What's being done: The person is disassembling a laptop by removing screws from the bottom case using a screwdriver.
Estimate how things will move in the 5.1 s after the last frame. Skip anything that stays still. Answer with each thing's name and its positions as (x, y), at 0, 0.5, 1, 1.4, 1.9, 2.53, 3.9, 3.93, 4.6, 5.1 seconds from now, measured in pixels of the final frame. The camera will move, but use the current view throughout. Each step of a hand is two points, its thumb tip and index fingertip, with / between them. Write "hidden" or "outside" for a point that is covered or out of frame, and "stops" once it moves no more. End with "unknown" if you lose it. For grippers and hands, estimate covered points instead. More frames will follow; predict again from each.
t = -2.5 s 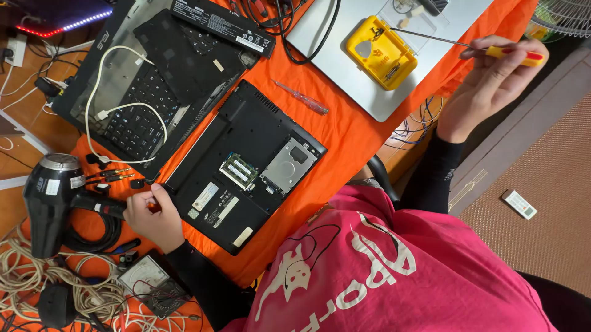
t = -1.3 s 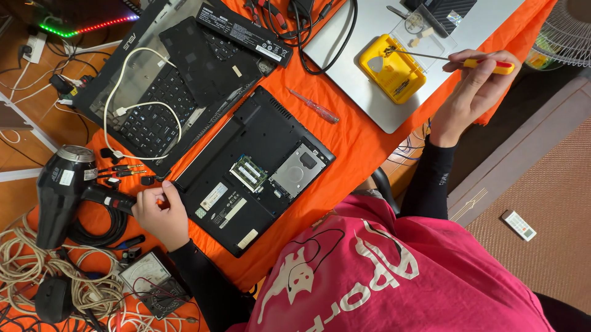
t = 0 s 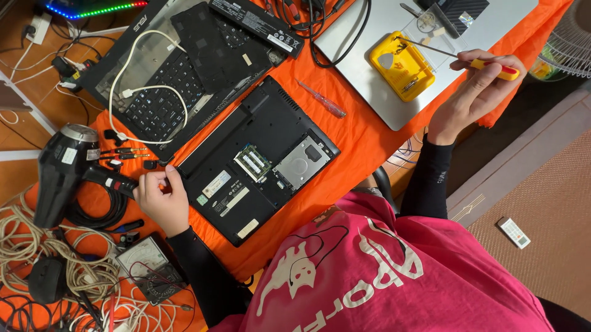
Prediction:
long screwdriver with yellow and red handle: (472, 63) (469, 59) (439, 60) (395, 64) (360, 60) (349, 60) (347, 65) stops
left hand: (168, 166)/(168, 182) (172, 159)/(170, 172) (177, 161)/(174, 175) (177, 160)/(175, 175) (181, 152)/(179, 168) (182, 153)/(180, 168) (186, 159)/(183, 171) (186, 159)/(183, 172) (187, 163)/(185, 176) (189, 161)/(187, 176)
right hand: (496, 69)/(490, 60) (498, 65)/(494, 54) (469, 59)/(461, 52) (422, 64)/(419, 52) (379, 55)/(378, 48) (367, 55)/(366, 48) (361, 58)/(362, 54) (361, 57)/(362, 53) (366, 61)/(366, 56) (368, 59)/(367, 53)

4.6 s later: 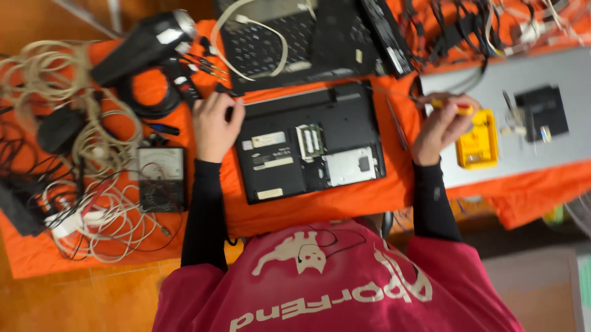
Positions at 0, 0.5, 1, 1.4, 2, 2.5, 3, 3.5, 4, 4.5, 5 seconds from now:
long screwdriver with yellow and red handle: (432, 102) (435, 100) (437, 100) (436, 99) (435, 100) (434, 99) (435, 99) (434, 100) (436, 99) (441, 93) (444, 93)
right hand: (452, 104)/(451, 100) (457, 103)/(454, 98) (459, 102)/(457, 96) (457, 101)/(455, 95) (458, 102)/(457, 97) (456, 101)/(455, 95) (457, 101)/(455, 95) (456, 102)/(453, 96) (459, 101)/(456, 94) (465, 92)/(464, 88) (468, 93)/(464, 89)

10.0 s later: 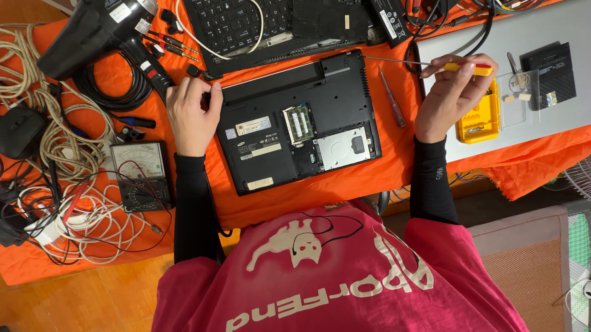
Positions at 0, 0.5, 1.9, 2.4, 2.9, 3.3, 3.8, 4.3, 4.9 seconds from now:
long screwdriver with yellow and red handle: (445, 65) (445, 64) (447, 63) (443, 61) (447, 57) (450, 55) (455, 57) outside (456, 16)
left hand: (217, 83)/(208, 97) (217, 83)/(207, 97) (215, 81)/(206, 95) (215, 79)/(206, 93) (216, 76)/(205, 90) (214, 76)/(205, 90) (213, 74)/(204, 89) (217, 81)/(207, 92) (253, 106)/(255, 93)
right hand: (473, 66)/(469, 59) (473, 64)/(469, 58) (475, 64)/(471, 57) (471, 60)/(468, 54) (476, 54)/(469, 48) (479, 54)/(473, 45) (485, 58)/(476, 49) outside (499, 9)/outside

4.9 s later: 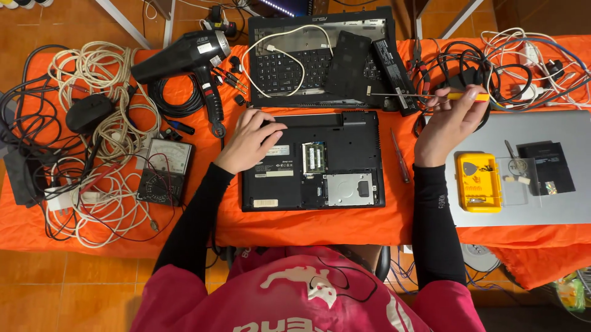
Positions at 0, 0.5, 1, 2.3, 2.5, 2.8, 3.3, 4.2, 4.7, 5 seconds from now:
long screwdriver with yellow and red handle: (446, 96) (443, 97) (429, 99) stops
left hand: (279, 136)/(283, 128) (272, 136)/(274, 124) (356, 177)/(352, 156) (347, 171)/(349, 150) stops
right hand: (477, 93)/(467, 88) (472, 91)/(463, 87) (453, 88)/(441, 85) (459, 90)/(447, 89) (457, 89)/(445, 89) (456, 91)/(444, 90) (459, 89)/(447, 89) (454, 89)/(444, 91) stops

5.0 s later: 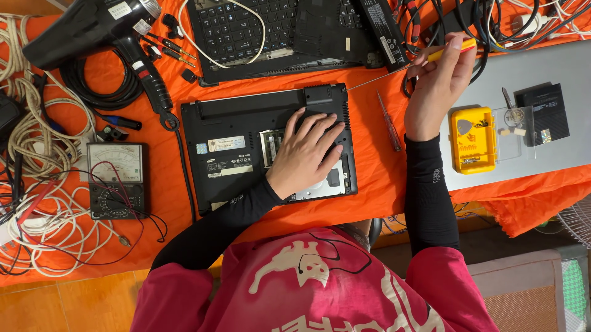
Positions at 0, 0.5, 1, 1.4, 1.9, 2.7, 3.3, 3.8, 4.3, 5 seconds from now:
long screwdriver with yellow and red handle: (428, 58) (433, 59) (427, 62) (421, 66) (364, 50) (383, 68) (385, 73) (372, 70) stops
left hand: (338, 150)/(339, 125) (337, 149)/(338, 125) (337, 149)/(338, 124) (338, 149)/(338, 124) (338, 148)/(339, 124) (338, 151)/(333, 114) stops
right hand: (461, 43)/(444, 44) (466, 42)/(450, 43) (459, 48)/(446, 48) (449, 54)/(444, 41) (357, 51)/(358, 32) (379, 75)/(370, 52) (372, 82)/(364, 57) (376, 76)/(365, 50) (375, 77)/(362, 53) (380, 73)/(367, 46)

